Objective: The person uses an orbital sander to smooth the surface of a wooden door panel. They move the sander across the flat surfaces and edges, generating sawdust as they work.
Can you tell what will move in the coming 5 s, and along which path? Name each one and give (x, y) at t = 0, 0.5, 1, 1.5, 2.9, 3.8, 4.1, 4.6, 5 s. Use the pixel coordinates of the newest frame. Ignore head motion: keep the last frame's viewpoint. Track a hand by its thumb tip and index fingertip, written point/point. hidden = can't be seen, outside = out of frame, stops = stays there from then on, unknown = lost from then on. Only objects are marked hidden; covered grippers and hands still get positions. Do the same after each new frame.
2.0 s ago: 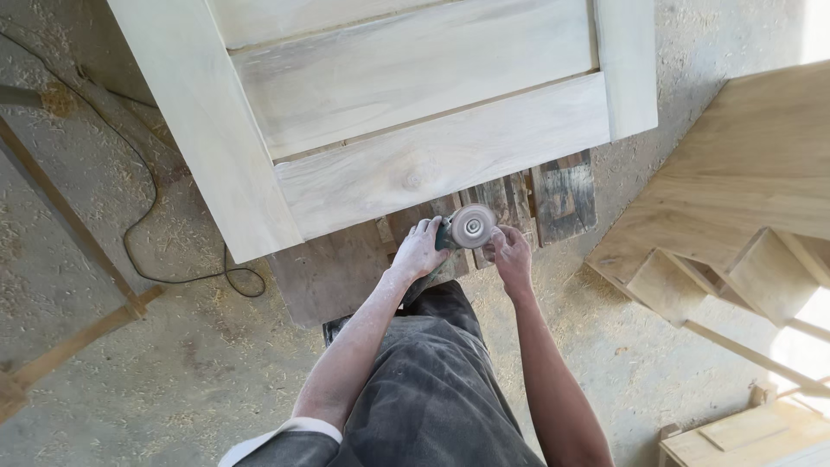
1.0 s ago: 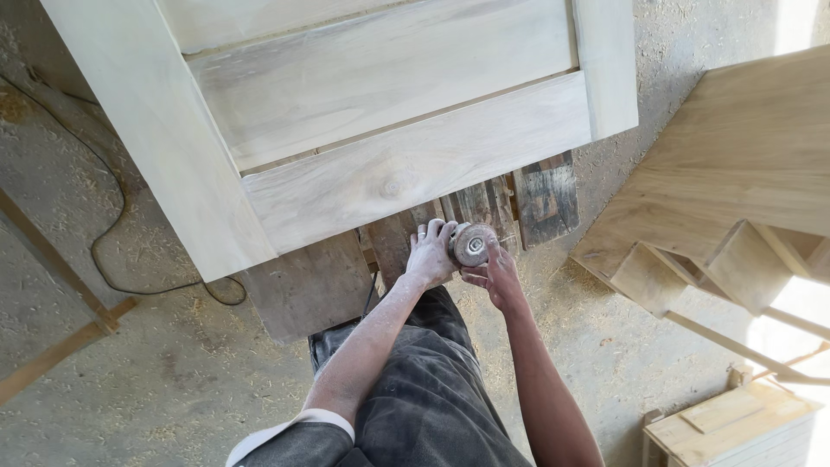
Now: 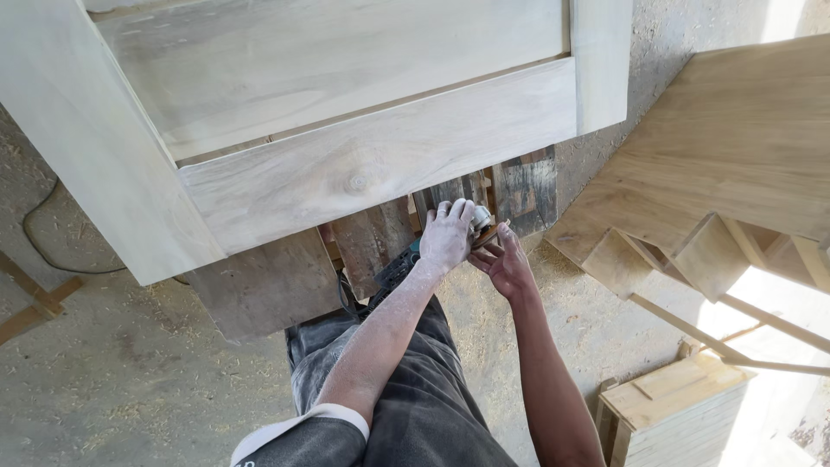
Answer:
teal angle grinder sander: (444, 243) (442, 243) (435, 230) (439, 223) (430, 245) stops
pale gray sanding disc: (489, 235) (490, 237) (489, 225) (473, 219) (450, 186) (392, 324) (366, 314) (414, 306) (430, 324)
reddish-brown sanding disc: hidden hidden hidden hidden (502, 226) (482, 238) (470, 235) (454, 273) (488, 322)
small metal lock nut: hidden hidden hidden (473, 220) (450, 188) (399, 328) hidden hidden hidden
left hand: (464, 235)/(470, 208) (464, 238)/(470, 206) (474, 225)/(461, 195) (456, 236)/(450, 192) (464, 217)/(433, 144) (380, 312)/(383, 315) (348, 319)/(349, 313) (401, 315)/(394, 301) (422, 338)/(411, 315)
right hand: (503, 227)/(491, 228) (518, 219)/(484, 229) (449, 270)/(454, 256) (447, 272)/(445, 267) (484, 239)/(494, 224) (403, 335)/(407, 327) (471, 253)/(473, 251) (464, 266)/(455, 266) (488, 299)/(481, 304)

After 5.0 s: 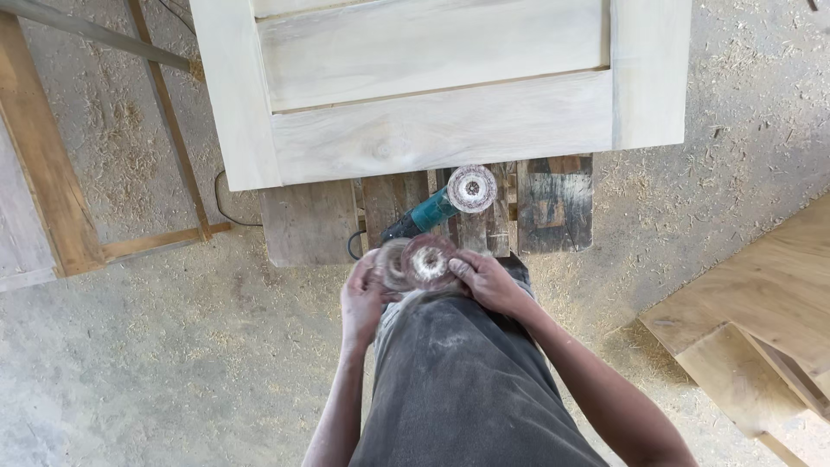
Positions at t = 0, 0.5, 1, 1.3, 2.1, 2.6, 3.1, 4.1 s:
reddish-brown sanding disc: (429, 262) (419, 263) (427, 256) (463, 207) (473, 182) (479, 185) (477, 182) (459, 181)
left hand: (379, 269)/(381, 252) (405, 266)/(398, 242) (408, 261)/(404, 236) (447, 211)/(441, 186) (467, 188)/(457, 168) (468, 189)/(473, 162) (467, 184)/(468, 155) (453, 212)/(441, 175)
right hand: (453, 260)/(451, 270) (448, 263)/(449, 260) (461, 254)/(457, 262) (487, 214)/(489, 216) (480, 187)/(488, 178) (480, 195)/(484, 184) (473, 196)/(483, 181) (472, 195)/(474, 172)

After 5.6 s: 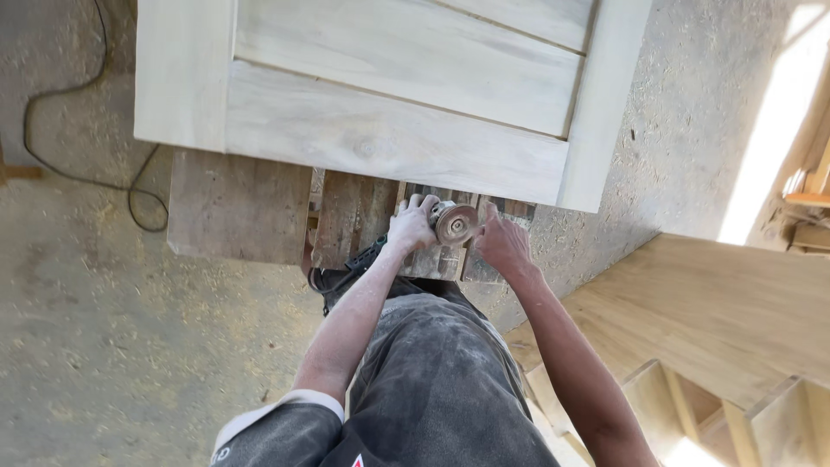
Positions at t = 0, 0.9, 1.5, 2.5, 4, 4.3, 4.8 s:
teal angle grinder sander: (425, 223) (395, 225) (353, 230) (424, 203) (275, 153) (284, 154) (437, 156)
reddish-brown sanding disc: (456, 226) (435, 237) (384, 216) (483, 178) (240, 121) (260, 118) (427, 123)
left hand: (436, 241)/(436, 201) (424, 254)/(397, 217) (369, 255)/(345, 221) (478, 191)/(427, 150) (254, 157)/(277, 169) (273, 148)/(286, 167) (438, 147)/(418, 169)
right hand: (485, 239)/(491, 204) (442, 250)/(447, 217) (395, 217)/(389, 194) (546, 100)/(501, 119) (241, 168)/(280, 153) (282, 156)/(301, 151) (415, 159)/(447, 164)

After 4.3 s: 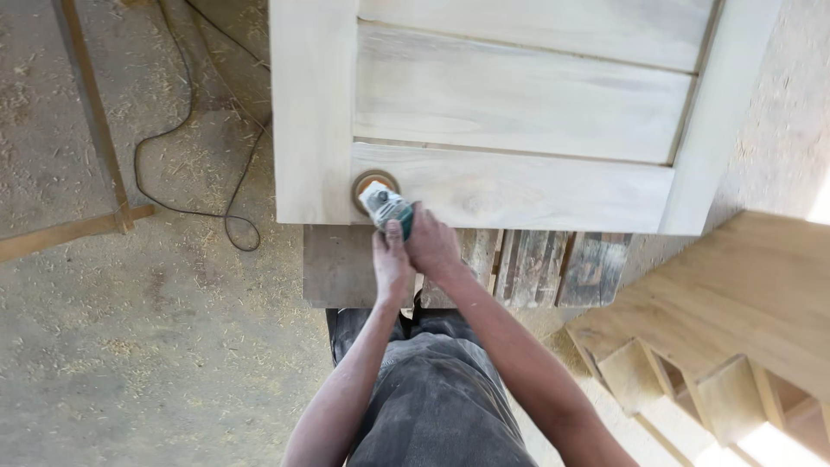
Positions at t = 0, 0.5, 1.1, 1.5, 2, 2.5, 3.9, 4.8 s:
teal angle grinder sander: (393, 214) (540, 204) (364, 185) (510, 193) (616, 198) (664, 201) (449, 222) (500, 203)
reddish-brown sanding disc: (375, 191) (529, 173) (345, 164) (493, 170) (600, 174) (649, 178) (432, 200) (486, 173)
left hand: (394, 223)/(395, 227) (548, 204)/(517, 213) (362, 193)/(363, 186) (519, 201)/(496, 203) (632, 205)/(594, 203) (684, 208)/(638, 209) (459, 231)/(446, 218) (502, 207)/(479, 216)
right hand: (400, 227)/(414, 218) (519, 212)/(550, 211) (373, 195)/(392, 186) (521, 204)/(532, 201) (619, 214)/(634, 210) (658, 222)/(678, 215) (459, 243)/(471, 231) (496, 223)/(516, 209)

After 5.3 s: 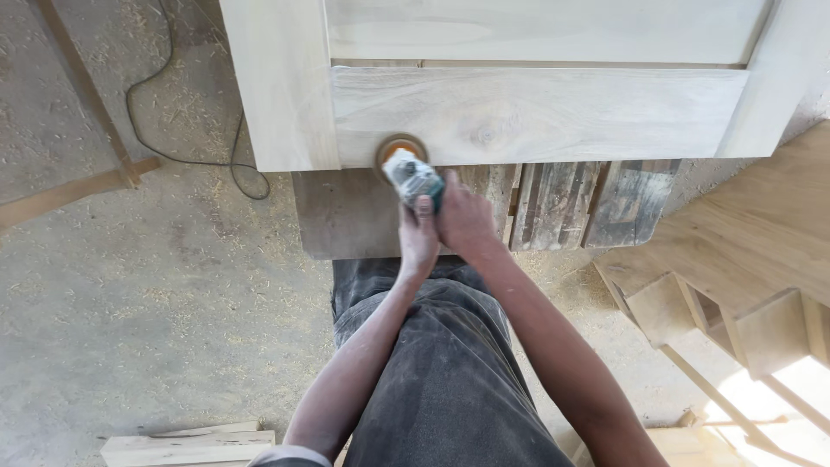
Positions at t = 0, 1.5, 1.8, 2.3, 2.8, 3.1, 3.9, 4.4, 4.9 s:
teal angle grinder sander: (419, 185) (608, 180) (679, 175) (772, 121) (650, 155) (726, 153) (497, 152) (630, 152) (731, 158)
reddish-brown sanding disc: (401, 157) (596, 151) (668, 142) (764, 85) (639, 126) (709, 122) (489, 123) (617, 122) (724, 122)
left hand: (425, 197)/(417, 185) (623, 191)/(581, 175) (700, 185)/(647, 179) (801, 122)/(725, 128) (676, 162)/(638, 155) (759, 162)/(694, 155) (506, 162)/(495, 155) (651, 163)/(605, 157) (768, 160)/(696, 158)
right hand: (434, 204)/(446, 191) (619, 197)/(635, 191) (681, 188)/(696, 188) (766, 133)/(789, 134) (668, 171)/(675, 162) (732, 167)/(745, 165) (512, 171)/(523, 163) (644, 172)/(656, 167) (727, 173)/(743, 172)

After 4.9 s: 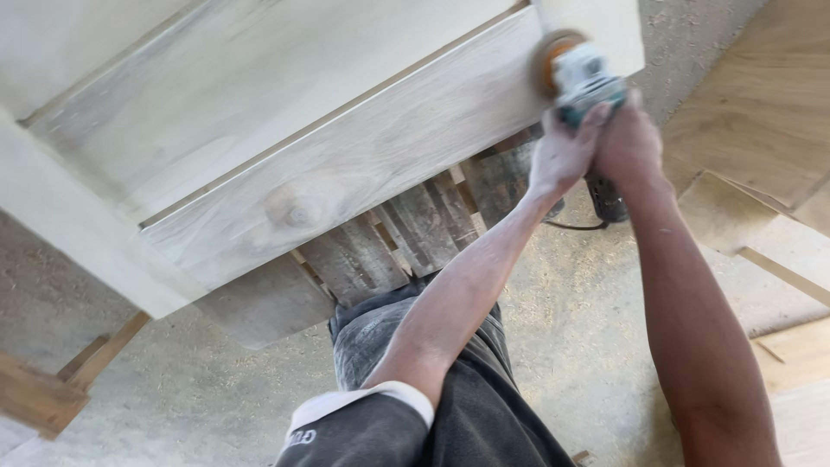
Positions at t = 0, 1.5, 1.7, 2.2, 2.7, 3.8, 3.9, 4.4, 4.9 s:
teal angle grinder sander: (590, 101) (579, 65) (534, 118) (139, 345) (62, 364) hidden hidden hidden hidden
reddish-brown sanding disc: (562, 64) (551, 26) (507, 83) (104, 348) outside hidden hidden hidden hidden
left hand: (603, 107)/(561, 110) (600, 66)/(546, 80) (526, 131)/(519, 136) (126, 374)/(151, 342) (116, 411)/(125, 400) outside outside unknown
right hand: (597, 116)/(621, 104) (568, 85)/(570, 60) (529, 133)/(549, 110) (153, 357)/(167, 337) (53, 381)/(60, 352) unknown

